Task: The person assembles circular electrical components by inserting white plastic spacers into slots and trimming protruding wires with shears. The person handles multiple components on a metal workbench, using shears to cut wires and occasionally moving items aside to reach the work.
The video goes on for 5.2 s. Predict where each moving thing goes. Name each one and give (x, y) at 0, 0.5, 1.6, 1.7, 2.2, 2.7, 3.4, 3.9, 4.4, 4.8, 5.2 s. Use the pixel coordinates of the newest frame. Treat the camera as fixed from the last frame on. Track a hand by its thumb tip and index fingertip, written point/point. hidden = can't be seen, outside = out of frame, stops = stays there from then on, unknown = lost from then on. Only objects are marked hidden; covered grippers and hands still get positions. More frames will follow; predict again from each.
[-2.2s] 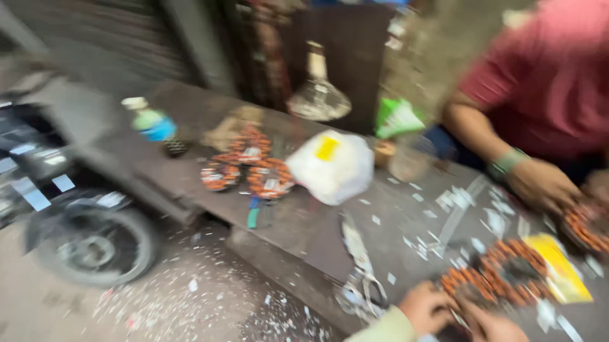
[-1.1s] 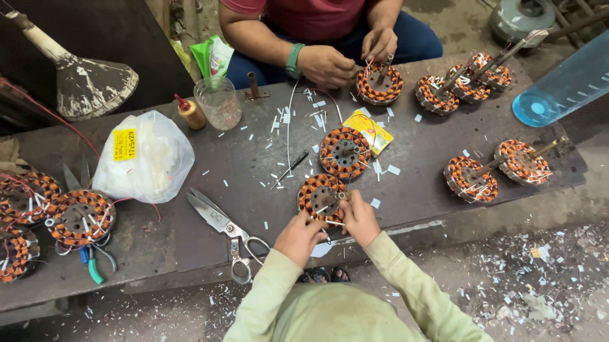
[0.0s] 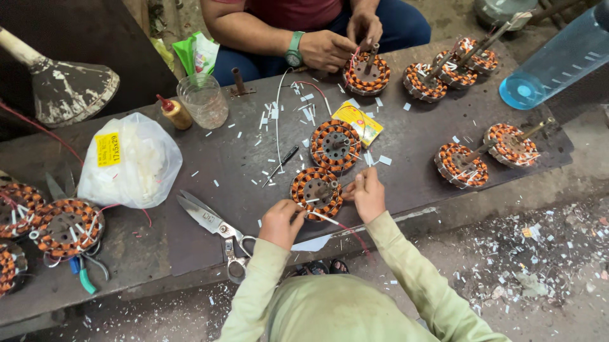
left hand: (304, 213)/(300, 210) (303, 210)/(299, 206) (289, 201)/(286, 201) (289, 202)/(287, 202) (292, 206)/(288, 207) (296, 209)/(289, 209) (297, 209)/(296, 206) (293, 209)/(296, 202) (294, 212)/(295, 204) (293, 211)/(295, 200) (295, 203)/(293, 185)
right hand: (360, 175)/(358, 179) (365, 176)/(362, 181) (339, 183)/(340, 181) (340, 182)/(341, 180) (342, 182)/(341, 178) (340, 180)/(341, 178) (319, 206)/(319, 187) (322, 199)/(325, 194) stops

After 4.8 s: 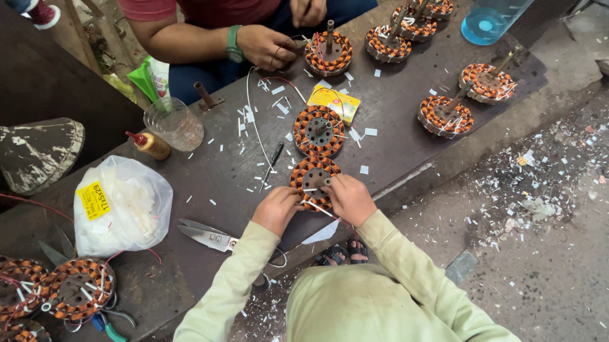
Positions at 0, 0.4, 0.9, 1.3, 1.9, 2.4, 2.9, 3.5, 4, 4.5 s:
left hand: (299, 210)/(298, 199) (299, 202)/(292, 184) (298, 202)/(291, 187) (296, 202)/(290, 189) (294, 204)/(286, 188) (295, 206)/(292, 200) (286, 210)/(281, 199) (295, 209)/(286, 200) (286, 211)/(284, 200) (293, 206)/(283, 191)
right hand: (327, 189)/(330, 186) (327, 189)/(331, 185) (327, 188)/(331, 185) (326, 188)/(332, 187) (326, 191)/(330, 185) (329, 194)/(330, 187) (330, 202)/(330, 195) (328, 197)/(331, 191) stops

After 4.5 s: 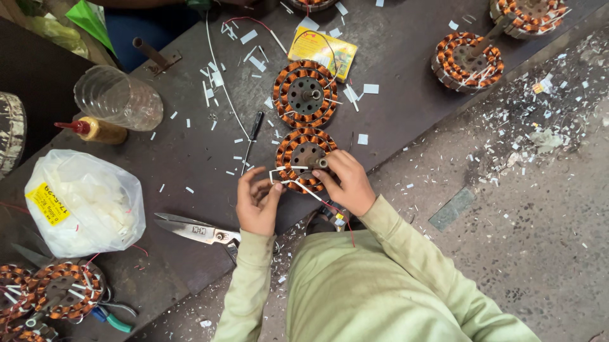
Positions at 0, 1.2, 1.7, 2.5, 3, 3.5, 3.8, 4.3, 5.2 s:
copper-wound circular stator with shaft: (306, 160) (307, 154) (300, 151) (298, 154) stops
left hand: (277, 185)/(264, 168) (282, 168)/(281, 147) (278, 161)/(286, 142) (280, 165)/(287, 150) (276, 168)/(278, 158) (277, 170)/(279, 162) (278, 171)/(280, 162) (276, 172)/(281, 163) (281, 171)/(279, 165)
right hand: (316, 173)/(326, 168) (291, 181)/(294, 168) (293, 174)/(293, 163) (288, 178)/(288, 169) (276, 182)/(274, 170) (276, 181)/(275, 171) (277, 182)/(277, 174) (279, 184)/(276, 174) (282, 184)/(275, 173)

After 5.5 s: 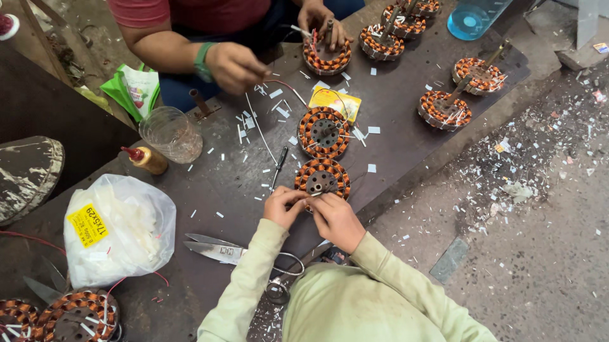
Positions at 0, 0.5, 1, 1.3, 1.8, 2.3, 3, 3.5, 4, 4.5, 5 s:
left hand: (303, 202)/(304, 194) (302, 205)/(304, 197) (301, 205)/(302, 198) (299, 216)/(310, 204) (307, 215)/(306, 208) (308, 215)/(305, 209) (306, 209)/(303, 200) (306, 207)/(303, 205) (307, 208)/(305, 201) stops
right hand: (315, 211)/(309, 198) (314, 210)/(310, 198) (330, 201)/(323, 188) (329, 202)/(325, 192) (330, 206)/(326, 198) (330, 202)/(330, 196) (329, 203)/(333, 198) (331, 206)/(334, 203) (338, 207)/(338, 203) (340, 210)/(339, 206) (340, 212)/(341, 206)

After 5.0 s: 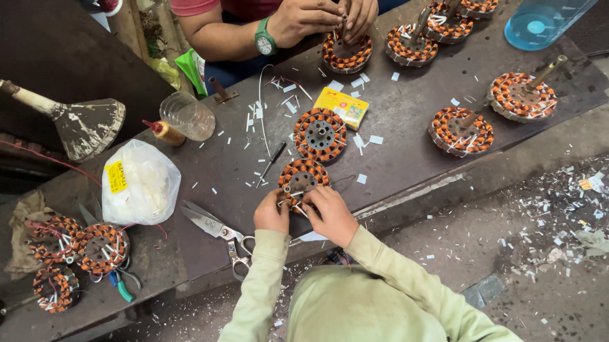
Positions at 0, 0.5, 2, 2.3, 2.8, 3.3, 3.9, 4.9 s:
left hand: (286, 202)/(282, 190) (287, 202)/(289, 197) (285, 218)/(290, 207) (286, 215)/(286, 209) (290, 214)/(291, 207) (289, 208)/(283, 206) (287, 204)/(285, 203) (284, 210)/(287, 200)
right hand: (307, 208)/(308, 203) (309, 209)/(308, 202) (310, 198)/(312, 194) (313, 191)/(316, 186) (313, 190)/(316, 185) (307, 200)/(307, 193) (308, 201)/(306, 193) (312, 187)/(310, 179)

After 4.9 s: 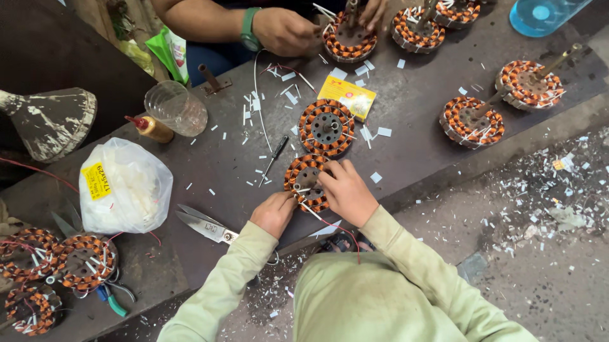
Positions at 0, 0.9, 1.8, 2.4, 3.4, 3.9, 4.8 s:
copper-wound circular stator with shaft: (310, 181) (310, 181) (302, 186) (302, 190) (300, 191) (299, 188) (294, 188)
left hand: (290, 210)/(293, 199) (291, 206)/(294, 193) (298, 201)/(295, 198) (298, 204)/(291, 198) (290, 220)/(290, 211) (293, 213)/(288, 202) (287, 207)/(274, 181)
right hand: (323, 188)/(321, 180) (326, 183)/(323, 175) (315, 183)/(327, 159) (312, 196)/(316, 161) (304, 233)/(298, 220) (291, 225)/(287, 215) (286, 214)/(288, 209)

